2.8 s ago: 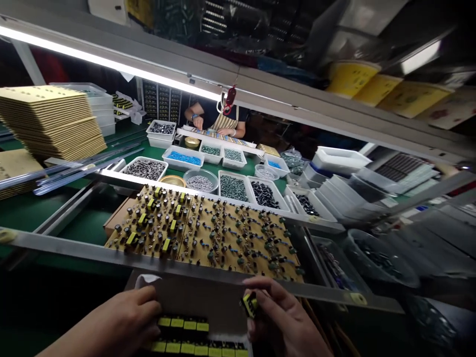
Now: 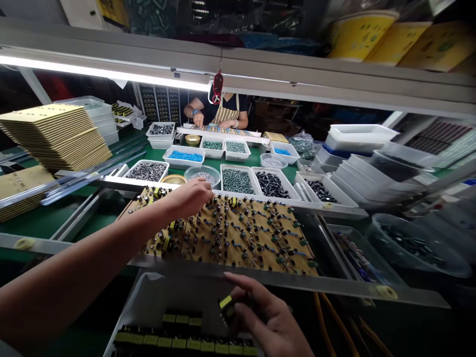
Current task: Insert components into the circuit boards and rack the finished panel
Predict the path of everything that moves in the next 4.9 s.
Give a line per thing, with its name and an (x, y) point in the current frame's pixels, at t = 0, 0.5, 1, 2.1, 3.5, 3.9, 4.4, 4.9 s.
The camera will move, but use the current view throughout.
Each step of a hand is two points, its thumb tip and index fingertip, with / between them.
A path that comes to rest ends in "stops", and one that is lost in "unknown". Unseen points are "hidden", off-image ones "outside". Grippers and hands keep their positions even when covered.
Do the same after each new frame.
small yellow and black transformer: (226, 306) (238, 272) (234, 214) stops
small yellow and black transformer: hidden hidden hidden (157, 290) (199, 207) (207, 212) hidden hidden
small yellow and black transformer: hidden hidden hidden hidden hidden (224, 305) (239, 238) (232, 231)
right hand: (235, 304)/(225, 287) (241, 274)/(235, 256) (236, 216)/(230, 209) (236, 216)/(230, 210) (204, 321)/(190, 320) (228, 292)/(221, 291) (244, 242)/(239, 229) (236, 232)/(229, 225)

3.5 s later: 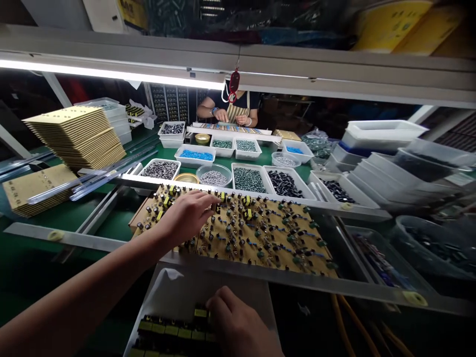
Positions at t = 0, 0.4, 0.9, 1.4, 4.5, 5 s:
small yellow and black transformer: (214, 206) (222, 212) hidden hidden (221, 210) (221, 210)
small yellow and black transformer: hidden (245, 303) (256, 238) (248, 230) stops
small yellow and black transformer: hidden hidden hidden hidden (264, 279) (250, 252)
left hand: (212, 210)/(220, 203) (221, 210)/(227, 216) (221, 210)/(224, 222) unknown
right hand: (221, 318)/(207, 317) (249, 290)/(241, 290) (262, 242)/(256, 229) (253, 232)/(245, 225) (270, 284)/(260, 264) (257, 256)/(247, 243)

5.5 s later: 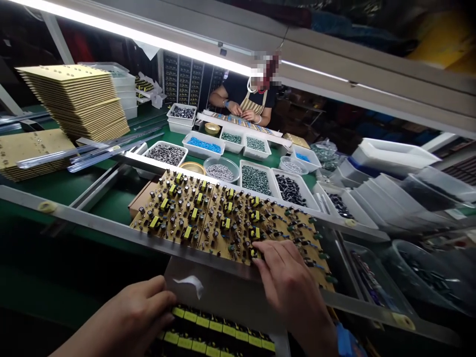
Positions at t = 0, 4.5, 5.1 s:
small yellow and black transformer: hidden (280, 336) (334, 239)
left hand: (168, 309)/(177, 312) (287, 211)/(289, 216) (287, 210)/(284, 218)
right hand: (262, 255)/(253, 244) (280, 339)/(270, 321) (340, 247)/(329, 230)

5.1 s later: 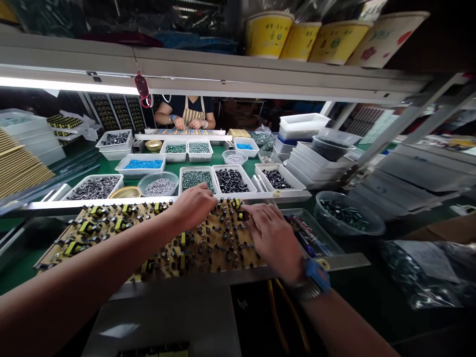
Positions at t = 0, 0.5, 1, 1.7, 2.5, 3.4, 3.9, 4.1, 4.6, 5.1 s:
small yellow and black transformer: hidden hidden hidden (110, 329) (209, 218) hidden hidden hidden hidden hidden
left hand: (209, 203)/(211, 211) outside unknown
right hand: (249, 220)/(240, 209) (245, 218)/(236, 214) (243, 217)/(233, 213) (242, 217)/(233, 214) (244, 218)/(234, 213) (246, 214)/(245, 220) stops

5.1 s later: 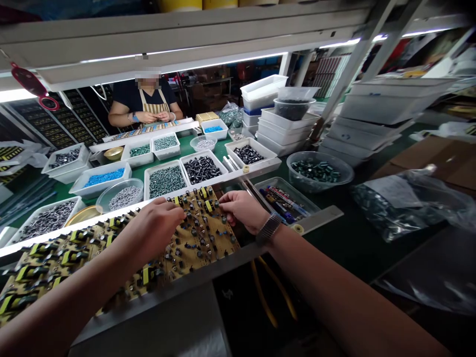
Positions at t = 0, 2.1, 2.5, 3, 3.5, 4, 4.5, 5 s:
small yellow and black transformer: hidden outside outside (173, 243) (177, 239) (181, 235) (185, 232) (185, 232)
small yellow and black transformer: hidden outside outside (198, 307) (219, 226) (215, 221) stops
left hand: (177, 216)/(181, 228) outside outside (161, 253)/(172, 243) (179, 238)/(186, 245) (181, 242)/(190, 244) (149, 346)/outside outside

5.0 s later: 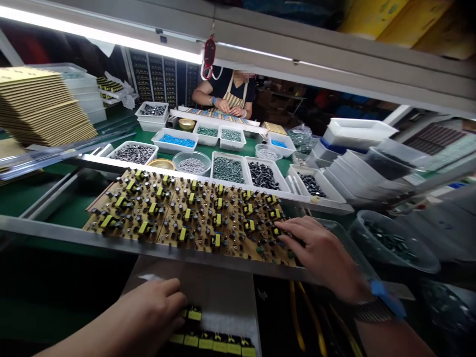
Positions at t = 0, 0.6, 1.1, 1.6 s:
small yellow and black transformer: (181, 312) (200, 288) (256, 255) hidden
small yellow and black transformer: (194, 314) (238, 306) (280, 299) (303, 266)
left hand: (175, 312)/(180, 319) (200, 289)/(202, 274) (246, 256)/(264, 253) (254, 256)/(262, 251)
right hand: (284, 232)/(275, 225) (194, 326)/(182, 309) (288, 295)/(275, 285) (311, 275)/(306, 261)

